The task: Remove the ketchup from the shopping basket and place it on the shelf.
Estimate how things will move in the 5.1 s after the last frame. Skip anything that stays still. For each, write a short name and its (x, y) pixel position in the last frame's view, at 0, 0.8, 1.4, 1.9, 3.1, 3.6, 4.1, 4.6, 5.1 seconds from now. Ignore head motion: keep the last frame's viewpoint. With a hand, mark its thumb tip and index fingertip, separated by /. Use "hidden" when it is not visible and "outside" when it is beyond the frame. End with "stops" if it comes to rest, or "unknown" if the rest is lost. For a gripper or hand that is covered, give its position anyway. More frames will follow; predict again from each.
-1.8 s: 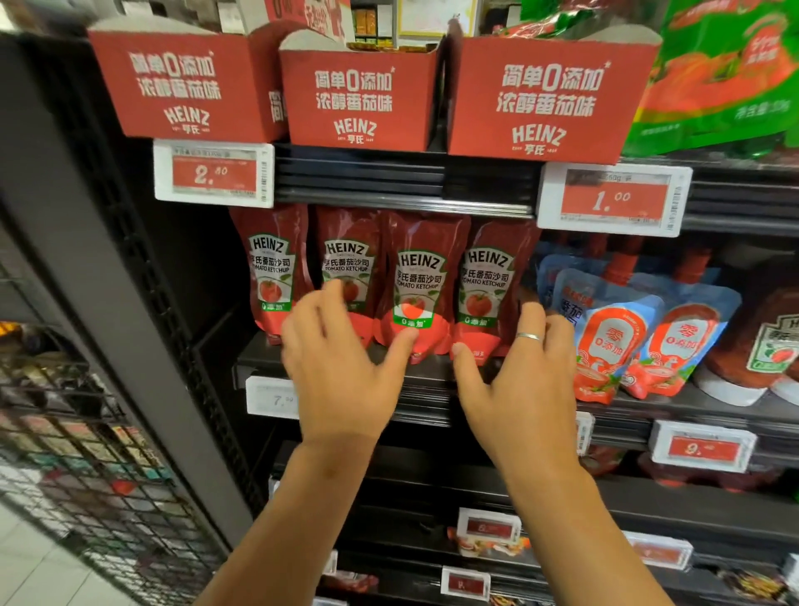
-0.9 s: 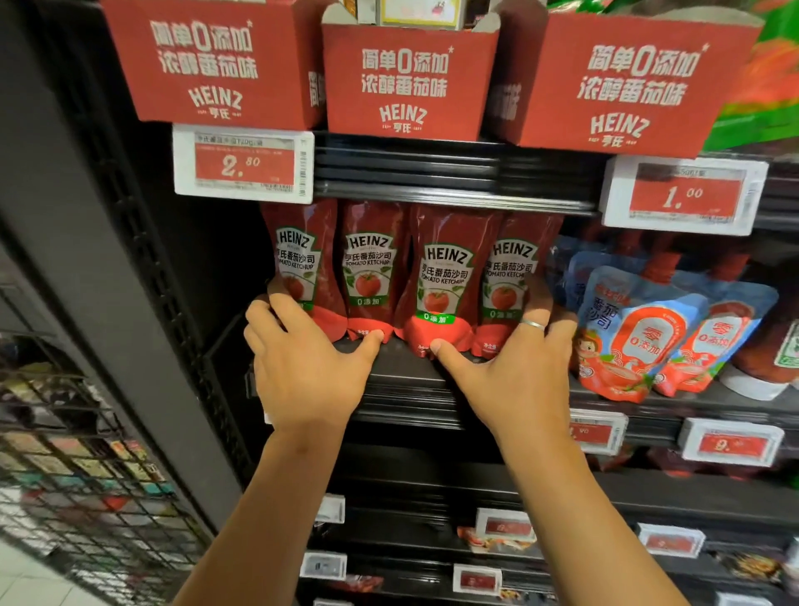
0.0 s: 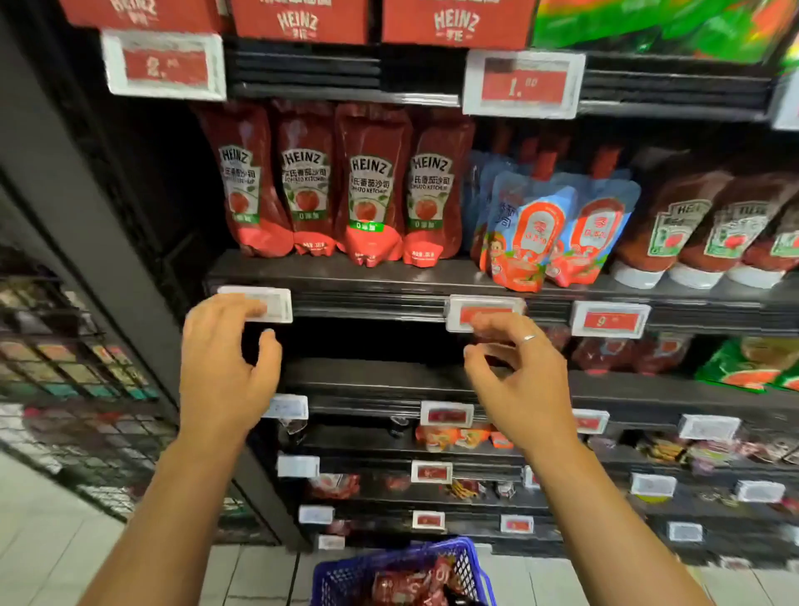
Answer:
blue shopping basket: (402, 577) (402, 577) outside outside outside stops
red Heinz ketchup pouch: hidden outside outside outside outside outside outside (325, 537) (310, 463)
red Heinz ketchup pouch: hidden (435, 592) (435, 592) (435, 592) hidden outside outside (409, 536) (404, 466)
left hand: (267, 332)/(263, 313) outside outside outside outside outside outside (330, 569)/(331, 542) (310, 498)/(303, 459)
right hand: (469, 347)/(469, 325) outside outside outside unknown

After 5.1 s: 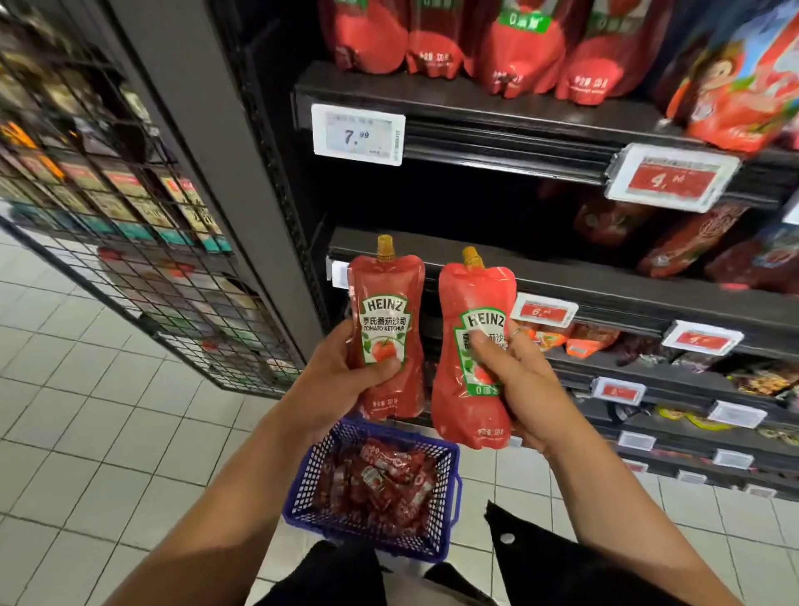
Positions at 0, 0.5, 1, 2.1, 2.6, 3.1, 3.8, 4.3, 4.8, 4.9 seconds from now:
red Heinz ketchup pouch: (386, 335) (384, 318) (412, 202) (409, 183) (409, 176) (408, 117) (414, 106) (416, 86) (412, 80) (412, 78)
red Heinz ketchup pouch: (477, 354) (462, 348) (507, 264) (489, 190) (489, 172) (495, 163) (493, 106) (469, 91) stops
left hand: (401, 366)/(391, 327) (389, 348)/(383, 302) (427, 218)/(406, 208) (426, 223)/(407, 178) (432, 239)/(382, 185) (427, 167)/(385, 102) (423, 155)/(395, 100) (430, 135)/(399, 80) (425, 142)/(424, 80) (427, 142)/(426, 81)
right hand: (467, 340)/(463, 319) (439, 319)/(442, 318) (505, 226)/(500, 230) (480, 186)/(492, 172) (460, 217)/(488, 199) (475, 211)/(513, 172) (476, 143)/(491, 120) (471, 127)/(483, 108) (483, 123)/(490, 117) (483, 124)/(491, 119)

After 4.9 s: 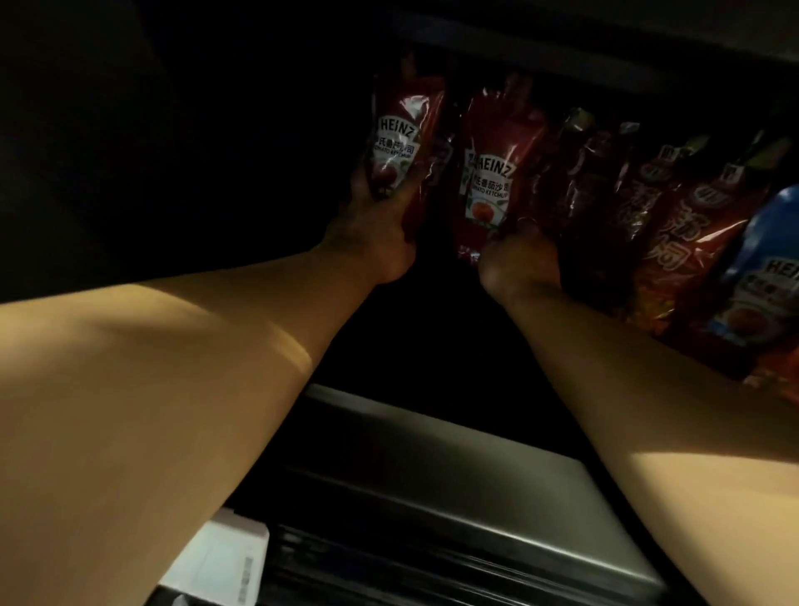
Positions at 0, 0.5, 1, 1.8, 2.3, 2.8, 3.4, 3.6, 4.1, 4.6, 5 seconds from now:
red Heinz ketchup pouch: (399, 147) (379, 139) (381, 133) (377, 147) stops
red Heinz ketchup pouch: (492, 184) (434, 160) (438, 156) (436, 160) hidden hidden hidden hidden hidden hidden hidden
left hand: (412, 246)/(419, 159) (403, 237)/(382, 166) (405, 236)/(373, 157) (354, 227)/(352, 206) (331, 294)/(334, 267) outside/(184, 581) outside outside outside outside outside
right hand: (499, 234)/(507, 233) (439, 208)/(456, 208) (449, 181)/(469, 192) (504, 233)/(514, 228) (590, 341)/(598, 354) outside outside outside outside outside outside

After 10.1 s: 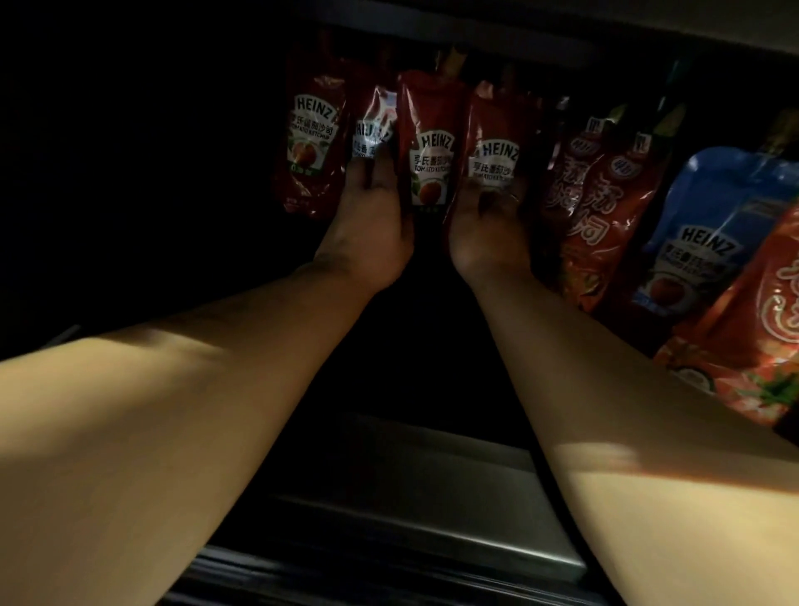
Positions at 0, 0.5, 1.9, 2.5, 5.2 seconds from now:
left hand: (412, 214)/(388, 136) (415, 259)/(396, 171) (392, 219)/(297, 186) (319, 233)/(318, 220) outside
right hand: (469, 194)/(486, 189) (461, 213)/(503, 184) (419, 215)/(527, 194) (460, 247)/(499, 226) unknown

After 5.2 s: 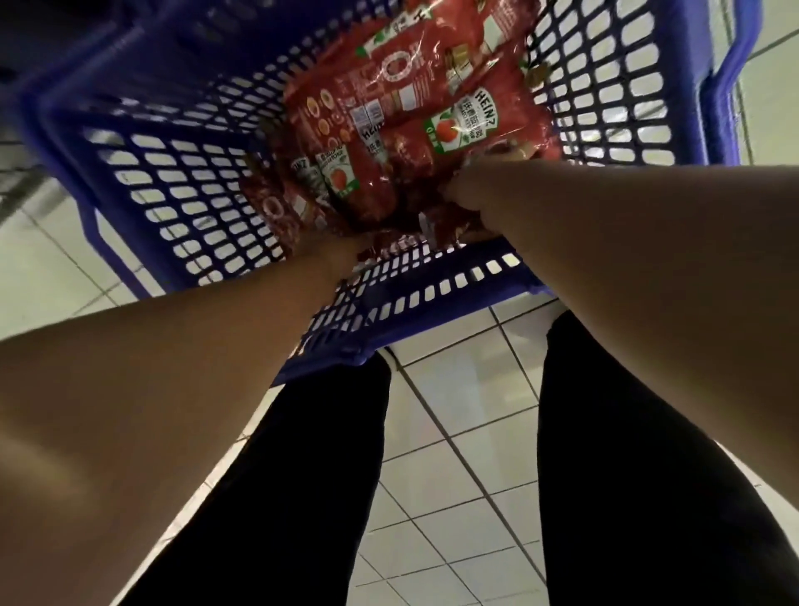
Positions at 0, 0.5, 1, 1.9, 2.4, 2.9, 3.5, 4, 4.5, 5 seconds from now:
red Heinz ketchup pouch: (337, 177) (284, 224) hidden hidden hidden hidden hidden hidden hidden hidden
left hand: (371, 236)/(354, 237) (321, 342)/(365, 253) unknown

